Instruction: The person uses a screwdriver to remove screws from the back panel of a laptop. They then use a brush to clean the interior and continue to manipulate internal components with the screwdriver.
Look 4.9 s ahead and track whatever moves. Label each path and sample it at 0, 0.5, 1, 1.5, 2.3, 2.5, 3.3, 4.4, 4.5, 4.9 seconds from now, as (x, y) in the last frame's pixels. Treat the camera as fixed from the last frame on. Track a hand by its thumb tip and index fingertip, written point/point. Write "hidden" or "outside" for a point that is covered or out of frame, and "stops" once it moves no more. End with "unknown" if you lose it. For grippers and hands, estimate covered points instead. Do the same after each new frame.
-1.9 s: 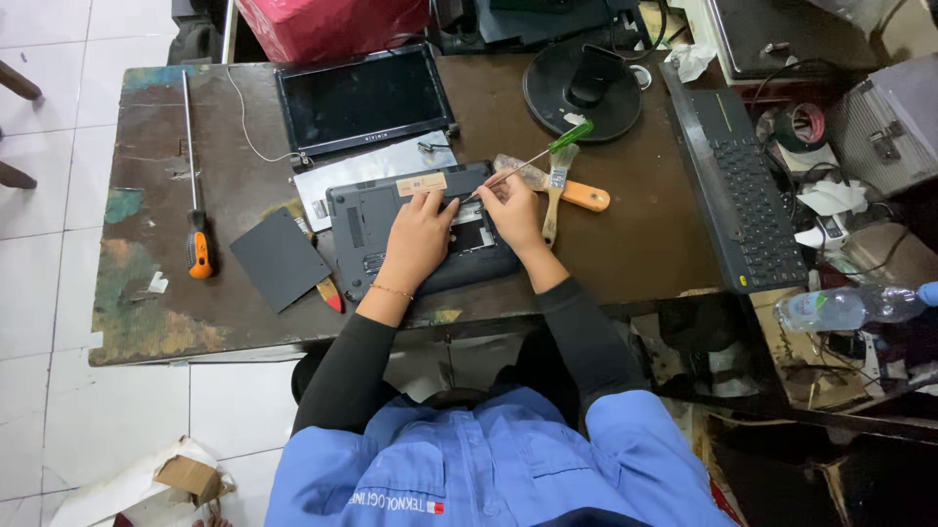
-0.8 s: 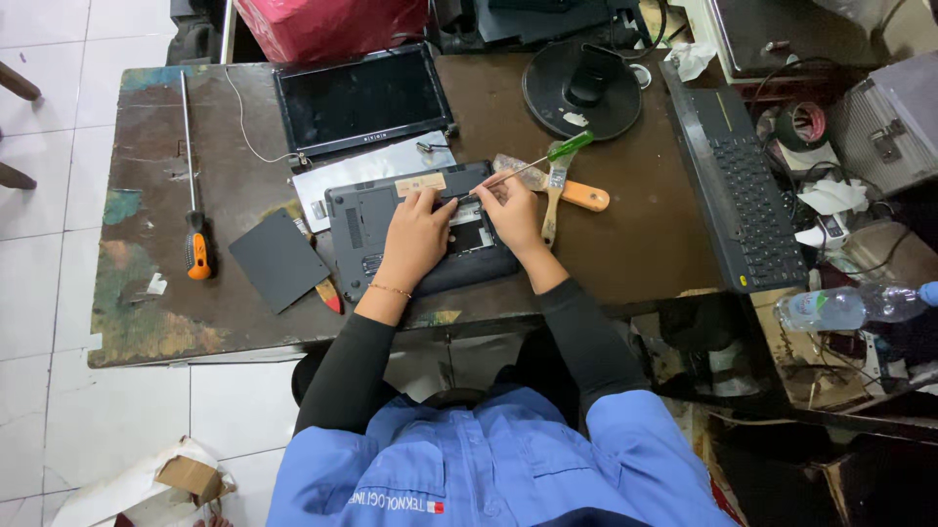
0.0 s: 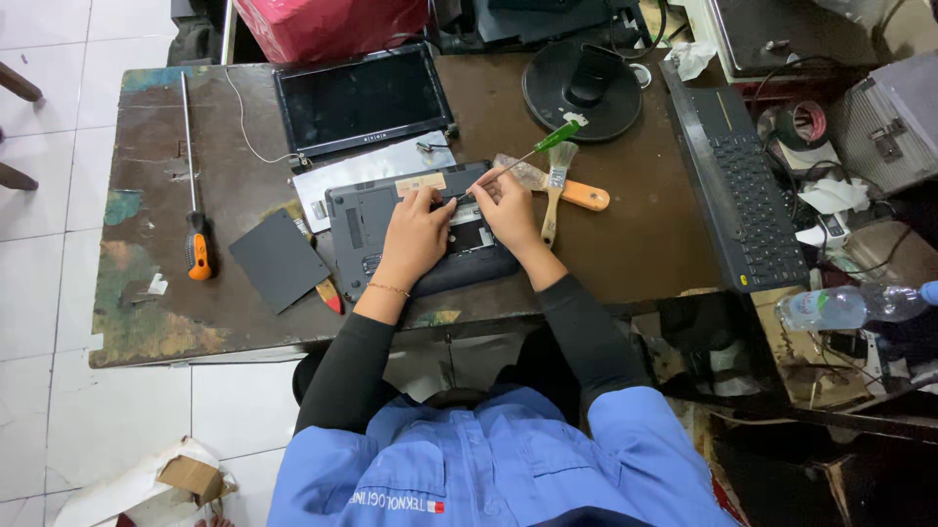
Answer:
green-handled screwdriver: (526, 155) (514, 153) (498, 147) (497, 145) (523, 150) (542, 153) (588, 237) (575, 273) (569, 270) (568, 257)
left hand: (443, 220)/(453, 205) (445, 215)/(455, 203) (445, 215)/(451, 204) (448, 208)/(449, 203) (450, 201)/(445, 197) (446, 195)/(442, 193) (443, 236)/(447, 229) (459, 273)/(461, 266) (462, 272)/(465, 264) (475, 277)/(473, 265)
right hand: (475, 187)/(479, 185) (471, 186)/(474, 185) (466, 184)/(470, 180) (466, 183)/(470, 179) (475, 183)/(479, 179) (489, 180)/(492, 179) (505, 237)/(512, 226) (490, 275)/(491, 271) (491, 270)/(489, 269) (498, 267)/(499, 268)

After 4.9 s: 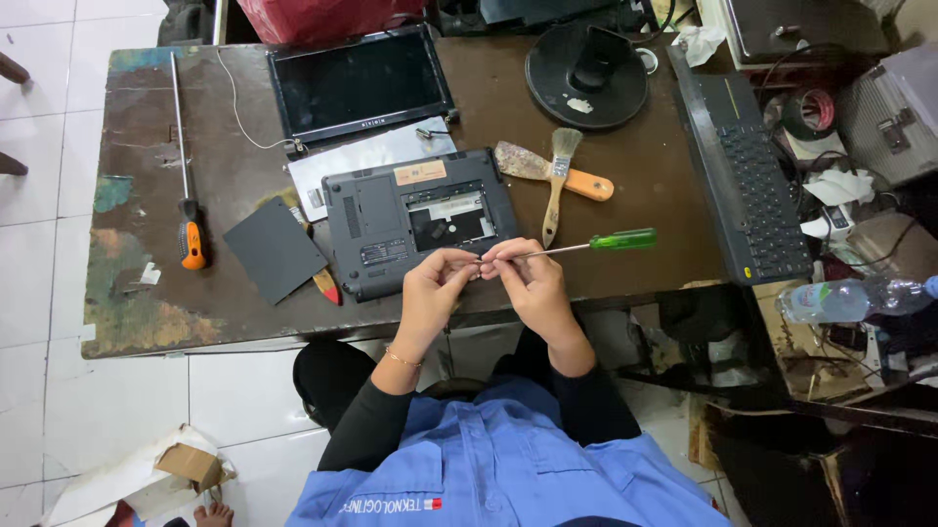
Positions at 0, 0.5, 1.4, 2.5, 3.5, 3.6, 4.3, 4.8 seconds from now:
green-handled screwdriver: (570, 249) (562, 234) (501, 121) (551, 171) (743, 142) (665, 110) (503, 173) (505, 188)
left hand: (474, 268)/(473, 256) (473, 260)/(473, 254) (433, 197)/(455, 188) (451, 180)/(454, 173) (433, 178)/(438, 173) (432, 179)/(437, 176) (424, 208)/(429, 202) (436, 211)/(441, 204)
right hand: (498, 258)/(500, 260) (493, 250)/(495, 250) (463, 169)/(466, 166) (492, 179)/(492, 179) (641, 167)/(628, 148) (576, 151)/(563, 142) (466, 190)/(459, 185) (466, 195)/(461, 191)

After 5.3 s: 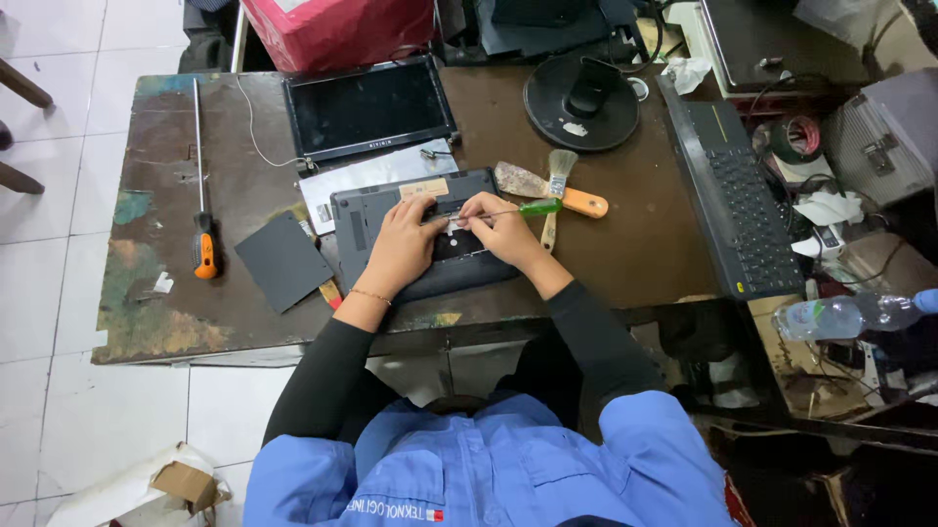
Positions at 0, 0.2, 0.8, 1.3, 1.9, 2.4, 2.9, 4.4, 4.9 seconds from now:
green-handled screwdriver: (509, 212) (516, 207) (518, 210) (510, 211) (515, 214) (519, 215) (518, 215) (534, 213) (537, 215)
left hand: (433, 235)/(446, 225) (432, 236)/(443, 228) (445, 227)/(444, 220) (441, 227)/(440, 221) (447, 227)/(446, 220) (450, 229)/(447, 221) (443, 230)/(443, 221) (449, 212)/(444, 208) (450, 207)/(456, 200)
right hand: (470, 218)/(466, 216) (475, 211)/(472, 209) (485, 203)/(472, 202) (476, 213)/(467, 214) (478, 215)/(469, 218) (482, 216)/(473, 219) (481, 218)/(471, 220) (493, 215)/(485, 218) (494, 214)/(486, 215)

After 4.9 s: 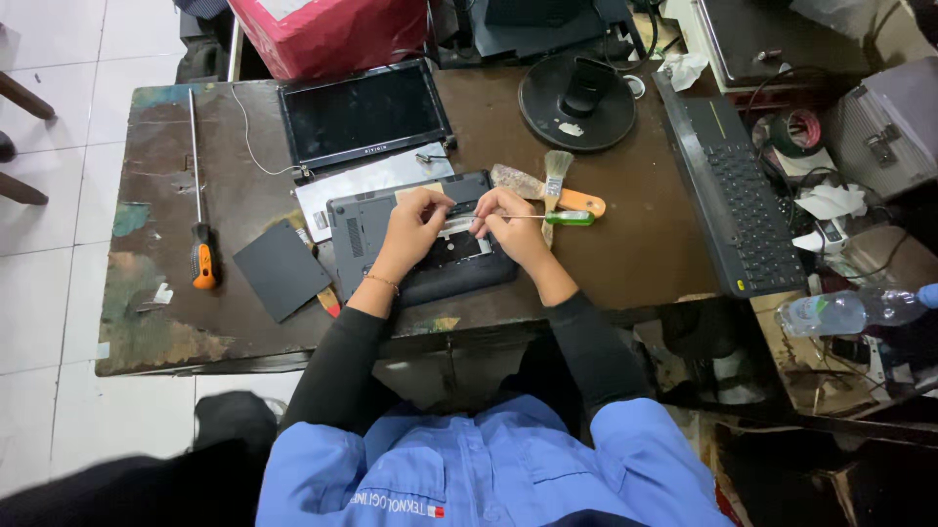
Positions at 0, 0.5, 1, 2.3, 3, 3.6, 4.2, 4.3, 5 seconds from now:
green-handled screwdriver: (532, 217) (529, 169) (528, 161) (508, 157) (503, 155) (495, 153) (491, 150) (490, 150) (478, 150)
left hand: (444, 210)/(451, 203) (444, 208)/(449, 200) (452, 213)/(455, 182) (439, 216)/(457, 189) (437, 218)/(455, 192) (439, 220)/(456, 192) (435, 217)/(453, 191) (434, 216)/(450, 192) (453, 210)/(459, 199)
right hand: (489, 216)/(480, 218) (484, 187)/(494, 175) (486, 178)/(487, 174) (475, 180)/(475, 178) (472, 180)/(473, 178) (469, 180)/(468, 177) (465, 179)/(465, 177) (464, 179)/(465, 177) (453, 187)/(463, 187)

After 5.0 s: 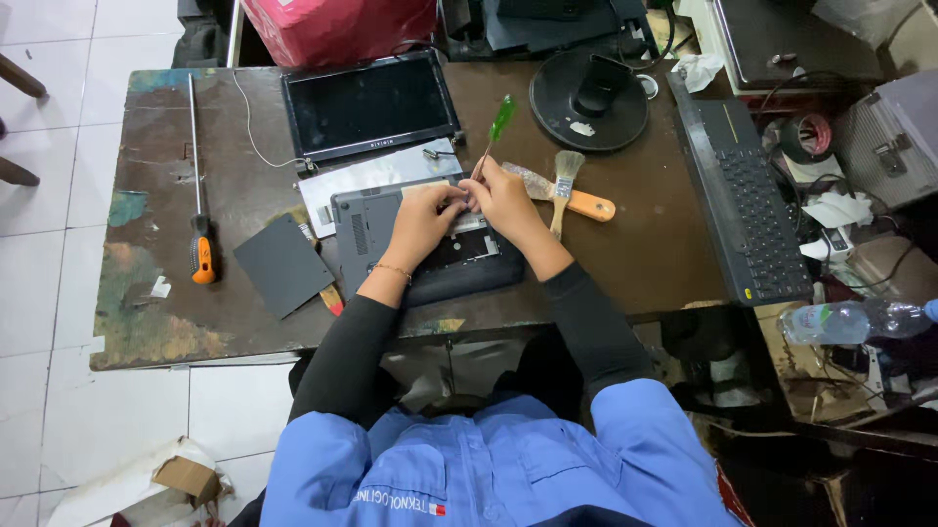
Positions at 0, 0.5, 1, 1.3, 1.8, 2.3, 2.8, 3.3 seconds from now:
green-handled screwdriver: (488, 146) (489, 148) (479, 146) (478, 145) (481, 158) (472, 160) (482, 158) (469, 159)

